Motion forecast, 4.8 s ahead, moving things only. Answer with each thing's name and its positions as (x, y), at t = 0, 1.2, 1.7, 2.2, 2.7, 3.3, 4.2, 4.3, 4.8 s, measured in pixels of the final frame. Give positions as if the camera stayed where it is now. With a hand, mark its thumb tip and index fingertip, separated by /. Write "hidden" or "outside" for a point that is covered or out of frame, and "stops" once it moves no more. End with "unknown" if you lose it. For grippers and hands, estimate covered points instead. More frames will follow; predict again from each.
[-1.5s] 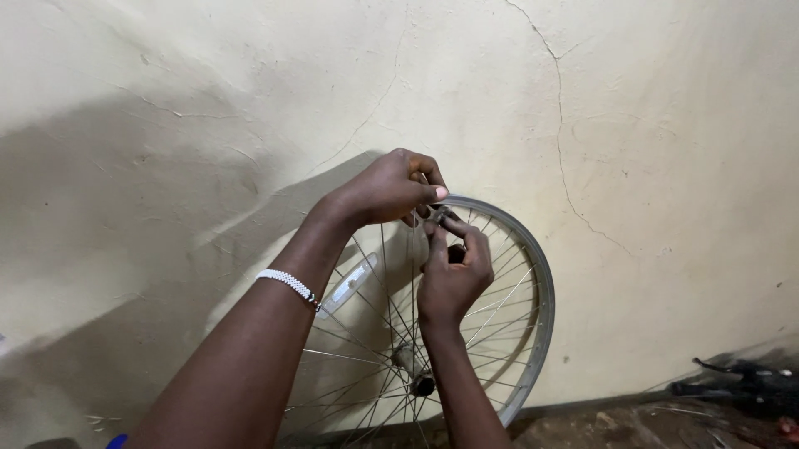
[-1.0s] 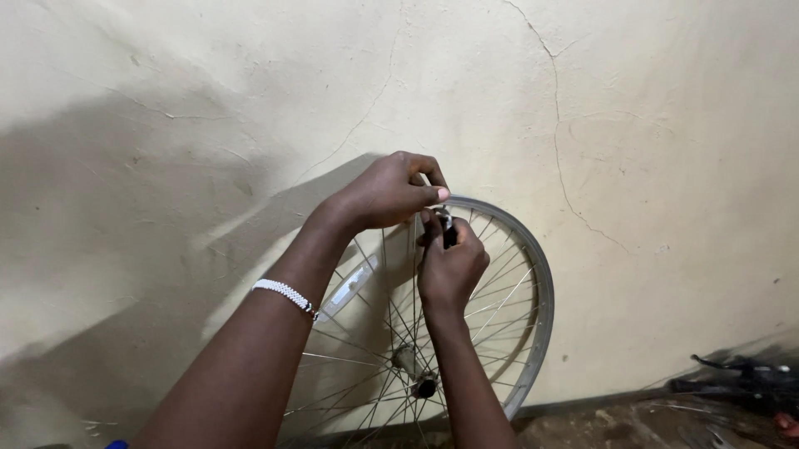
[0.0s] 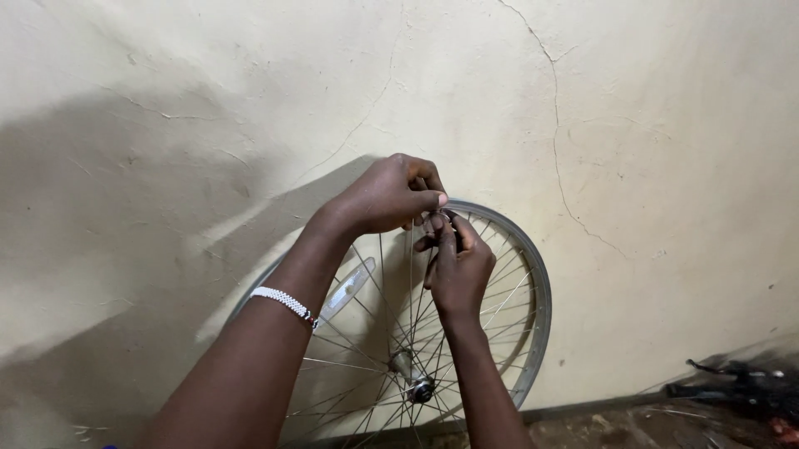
right hand: (440, 218)/(435, 218) (449, 220)/(446, 213) (446, 218)/(443, 216) (429, 230)/(440, 217) (425, 222)/(440, 220) (444, 231)/(448, 224) (431, 241)/(432, 232) (432, 235)/(439, 228) (462, 232)/(450, 232)

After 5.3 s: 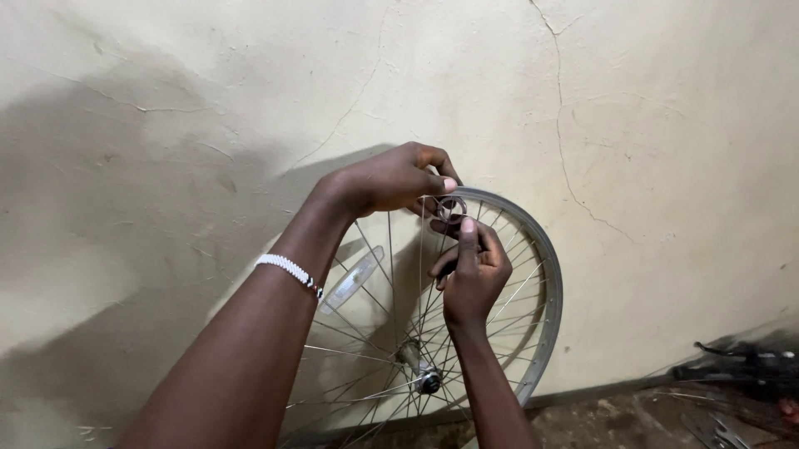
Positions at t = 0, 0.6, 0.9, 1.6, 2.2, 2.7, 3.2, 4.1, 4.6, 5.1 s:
left hand: (450, 184)/(450, 187) (451, 220)/(447, 191) (438, 211)/(445, 177) (438, 212)/(448, 190) (424, 214)/(441, 179) (420, 216)/(444, 202) (430, 214)/(448, 202) (427, 211)/(443, 182) (434, 214)/(441, 193) (443, 217)/(439, 198)
right hand: (476, 223)/(460, 224) (436, 226)/(434, 235) (446, 218)/(466, 217) (455, 222)/(458, 224) (455, 215)/(473, 201) (444, 212)/(461, 212) (438, 219)/(475, 208) (441, 226)/(457, 209) (446, 223)/(449, 206) (438, 229)/(446, 228)

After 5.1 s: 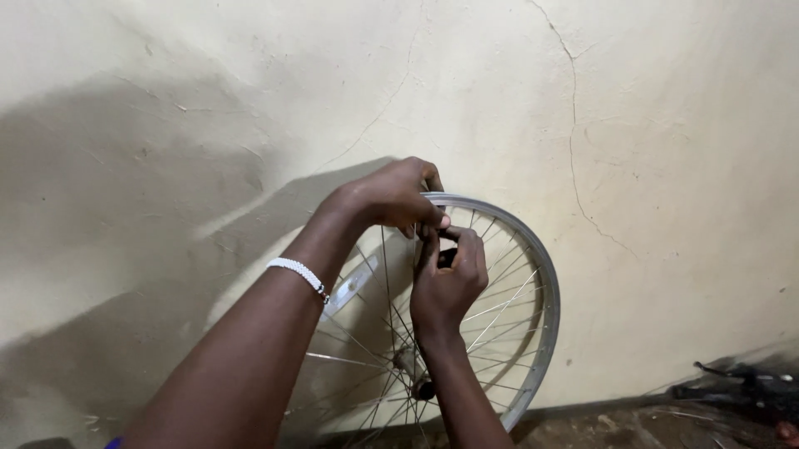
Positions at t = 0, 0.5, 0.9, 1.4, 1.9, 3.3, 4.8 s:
left hand: (438, 222)/(436, 205) (441, 225)/(434, 207) (447, 228)/(443, 210) (436, 220)/(426, 220) (432, 224)/(423, 229) (453, 196)/(455, 197) (446, 198)/(451, 200)
right hand: (433, 233)/(440, 233) (435, 231)/(444, 240) (449, 235)/(446, 232) (447, 227)/(464, 212) (436, 234)/(451, 219) (466, 221)/(449, 218) (438, 226)/(457, 218)

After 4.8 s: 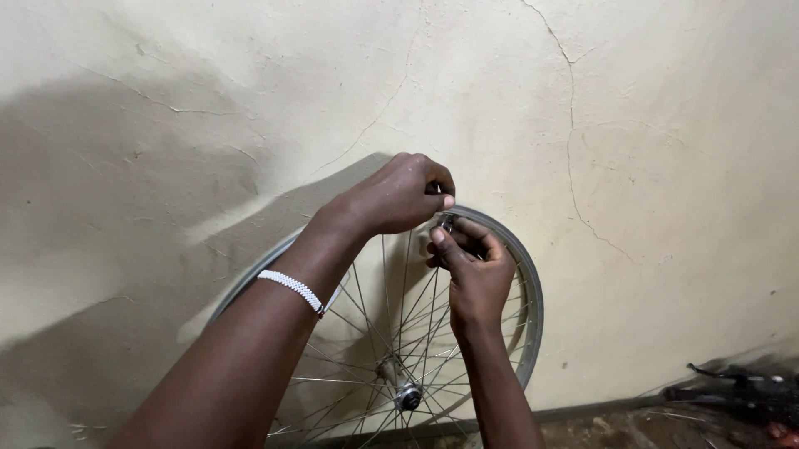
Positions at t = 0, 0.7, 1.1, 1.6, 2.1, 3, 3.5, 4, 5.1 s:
silver spoked bicycle wheel: (397, 379) (398, 381) (399, 384) (399, 382) (400, 386) (412, 393) (413, 393) (416, 394) (426, 402)
small round metal spoke wrench: (444, 227) (450, 230) (452, 228) (453, 227) (450, 230) (453, 230) (451, 229) (453, 231) (462, 240)
right hand: (435, 232)/(454, 224) (428, 224)/(435, 236) (456, 232)/(445, 236) (436, 227)/(430, 238) (433, 227)/(436, 237) (447, 245)/(463, 241) (451, 232)/(461, 230) (462, 231)/(463, 239) (454, 242)/(434, 254)

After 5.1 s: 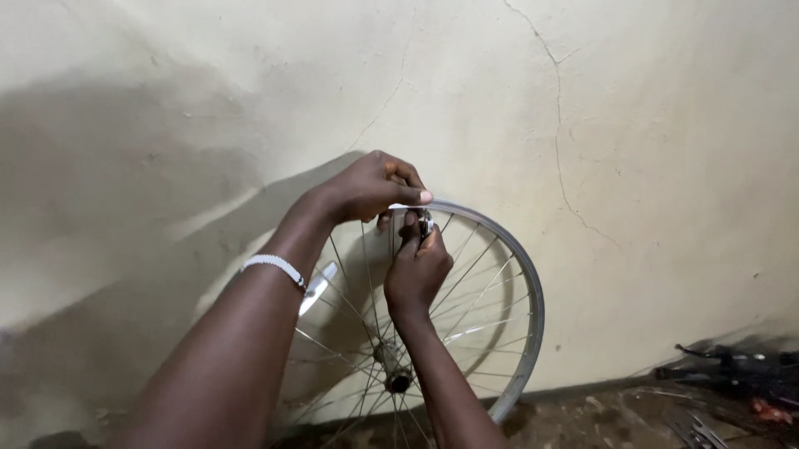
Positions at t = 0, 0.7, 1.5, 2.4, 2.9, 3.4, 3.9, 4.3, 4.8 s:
silver spoked bicycle wheel: (391, 363) (369, 373) (356, 374) (351, 376) (359, 377) stops
small round metal spoke wrench: (424, 221) (408, 232) (405, 234) (400, 241) (408, 238) (412, 237) stops
left hand: (417, 198)/(422, 201) (430, 202)/(414, 206) (423, 204)/(408, 208) (426, 213)/(418, 211) (412, 206)/(415, 205) (425, 204)/(415, 198) (424, 208)/(417, 204) (424, 207)/(419, 205) (434, 209)/(429, 203)
right hand: (417, 223)/(400, 234) (398, 225)/(396, 236) (422, 237)/(392, 229) (423, 236)/(393, 235) (425, 240)/(406, 233) (429, 238)/(412, 232) (434, 238)/(408, 234) (430, 238)/(404, 242) (434, 241)/(421, 236)

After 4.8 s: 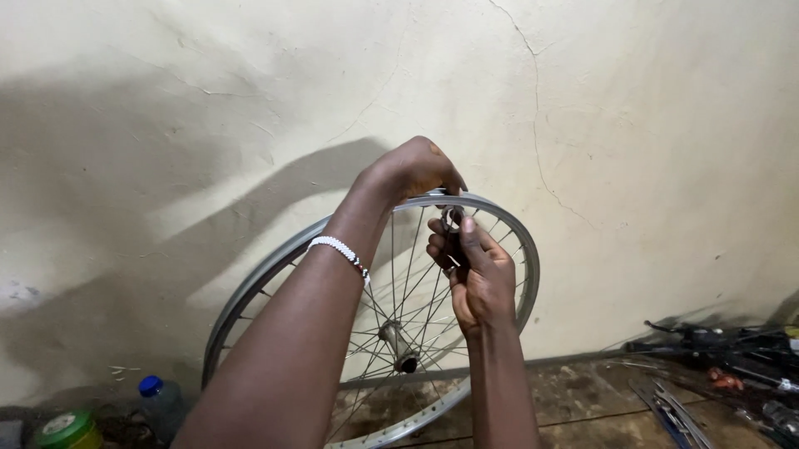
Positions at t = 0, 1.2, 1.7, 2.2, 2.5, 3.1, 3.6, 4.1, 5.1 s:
small round metal spoke wrench: (452, 220) (448, 220) (450, 222) (446, 220) (440, 220) (443, 221) (439, 218) (431, 217) (442, 221)
left hand: (464, 191)/(457, 186) (452, 195)/(456, 187) (446, 192)/(438, 193) (443, 192)/(439, 196) (440, 190)/(436, 191) (443, 195)/(439, 194) (441, 190)/(439, 189) (429, 192)/(428, 194) (441, 193)/(436, 189)
right hand: (470, 221)/(455, 216) (430, 219)/(422, 236) (445, 226)/(453, 234) (432, 232)/(454, 232) (425, 221)/(432, 224) (424, 214)/(421, 235) (447, 224)/(437, 224) (447, 225)/(448, 236) (425, 220)/(418, 234)

